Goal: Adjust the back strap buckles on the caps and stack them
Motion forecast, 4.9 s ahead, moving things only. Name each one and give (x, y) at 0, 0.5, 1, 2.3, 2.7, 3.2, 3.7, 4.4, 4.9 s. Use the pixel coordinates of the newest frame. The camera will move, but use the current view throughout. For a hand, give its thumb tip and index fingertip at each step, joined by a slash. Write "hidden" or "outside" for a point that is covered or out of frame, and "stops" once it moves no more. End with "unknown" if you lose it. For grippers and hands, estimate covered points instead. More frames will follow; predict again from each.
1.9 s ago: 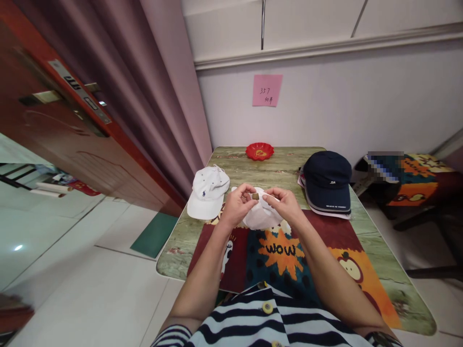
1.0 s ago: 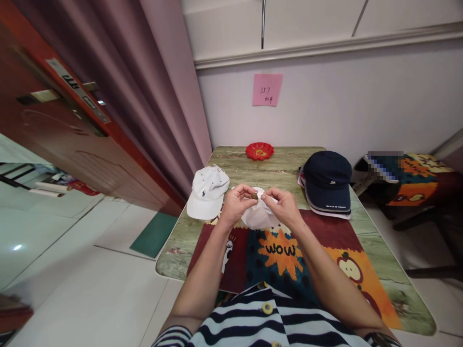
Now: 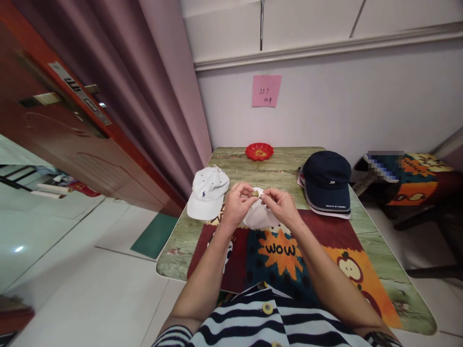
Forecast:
white CK logo cap: (259, 212) (257, 209) (257, 209) (258, 212) (259, 212) (258, 212) (258, 213) (258, 212) (272, 223)
left hand: (258, 199)/(253, 193) (257, 195)/(248, 190) (256, 192)/(248, 191) (260, 195)/(251, 191) (262, 197)/(252, 191) (260, 198)/(251, 191) (260, 203)/(261, 193) (258, 202)/(254, 201) (247, 190)/(253, 192)
right hand: (261, 196)/(262, 202) (262, 197)/(263, 202) (260, 195)/(262, 201) (264, 198)/(264, 201) (264, 198)/(265, 201) (263, 198)/(264, 203) (261, 202)/(263, 206) (263, 207)/(262, 202) (294, 185)/(283, 189)

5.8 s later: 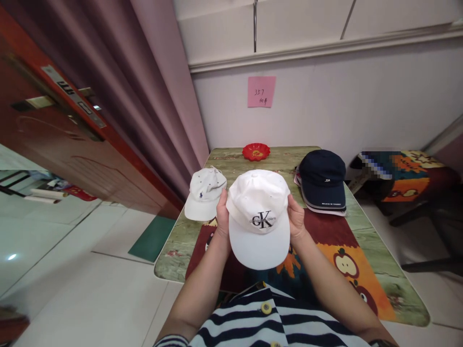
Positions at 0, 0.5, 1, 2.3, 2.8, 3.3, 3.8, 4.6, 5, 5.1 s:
white CK logo cap: (259, 216) (260, 207) (254, 209) (324, 174) (323, 174) (324, 176) stops
white Polo pony logo cap: (205, 193) (205, 193) (205, 193) (205, 193) (205, 193) (205, 193) (205, 193) (209, 192) (229, 188) (243, 196)
left hand: (227, 187)/(250, 187) (233, 188)/(248, 183) (228, 189)/(247, 186) (257, 220)/(258, 219) (257, 220)/(258, 219) (258, 222)/(259, 221) (248, 216)/(247, 213) (199, 182)/(199, 183) (211, 180)/(210, 180) (223, 187)/(221, 188)
right hand: (286, 194)/(271, 191) (292, 193)/(271, 196) (276, 227)/(274, 211) (344, 188)/(363, 186) (310, 190)/(340, 184) unknown

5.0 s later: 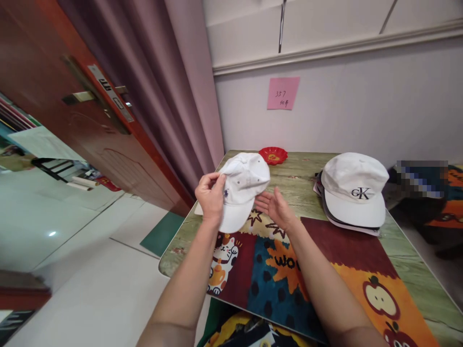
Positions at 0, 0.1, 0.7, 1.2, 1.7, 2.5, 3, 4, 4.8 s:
white Polo pony logo cap: (242, 187) (257, 197) (272, 206) (278, 201) (275, 211) (278, 212) stops
left hand: (224, 176)/(223, 176) (235, 185)/(234, 186) (243, 181)/(253, 184) (259, 201)/(261, 194) (257, 211)/(264, 202) (270, 205)/(269, 200) (267, 202)/(264, 196) (269, 205)/(269, 199) (272, 208)/(269, 200)
right hand: (275, 187)/(258, 192) (285, 183)/(266, 183) (303, 184)/(295, 180) (298, 201)/(294, 196) (279, 206)/(278, 199) (294, 192)/(286, 192) (279, 197)/(281, 203) (279, 203)/(279, 208) (277, 205)/(277, 210)

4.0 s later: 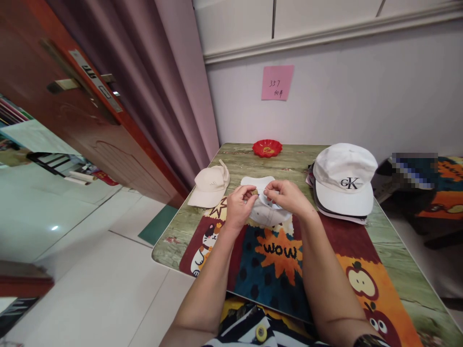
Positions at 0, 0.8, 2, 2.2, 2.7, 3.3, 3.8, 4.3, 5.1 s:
left hand: (257, 196)/(257, 189) (259, 198)/(257, 191) (258, 200)/(258, 193) (256, 199)/(256, 193) (258, 200)/(258, 194) (253, 193)/(256, 192) (256, 198)/(257, 198) (257, 200)/(255, 200) (232, 211)/(244, 200)
right hand: (266, 193)/(266, 198) (264, 195)/(264, 200) (264, 196)/(262, 199) (267, 196)/(267, 199) (270, 189)/(268, 196) (272, 199)/(271, 200) (272, 199)/(271, 201) (271, 201)/(271, 202) (292, 208)/(274, 191)

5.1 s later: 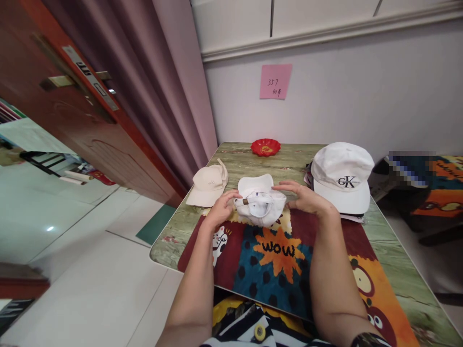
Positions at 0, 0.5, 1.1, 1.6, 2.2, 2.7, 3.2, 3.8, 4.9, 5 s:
white Polo pony logo cap: (260, 202) (262, 193) (264, 208) (262, 205) (251, 202) (325, 142) (346, 170) (342, 170) (338, 170) (338, 170)
left hand: (231, 210)/(243, 199) (237, 194)/(237, 186) (226, 183)/(245, 179) (225, 179)/(248, 172) (225, 174)/(243, 169) (255, 190)/(267, 199) (264, 205)/(265, 206) (265, 208)/(266, 208) (267, 212)/(268, 212) (267, 213)/(269, 213)
right hand: (290, 206)/(273, 190) (287, 181)/(282, 177) (293, 169)/(273, 165) (305, 174)/(270, 164) (281, 200)/(265, 203) (354, 160)/(350, 149) (362, 192)/(367, 192) (365, 190)/(368, 192) (285, 179)/(286, 177) (275, 178)/(273, 180)

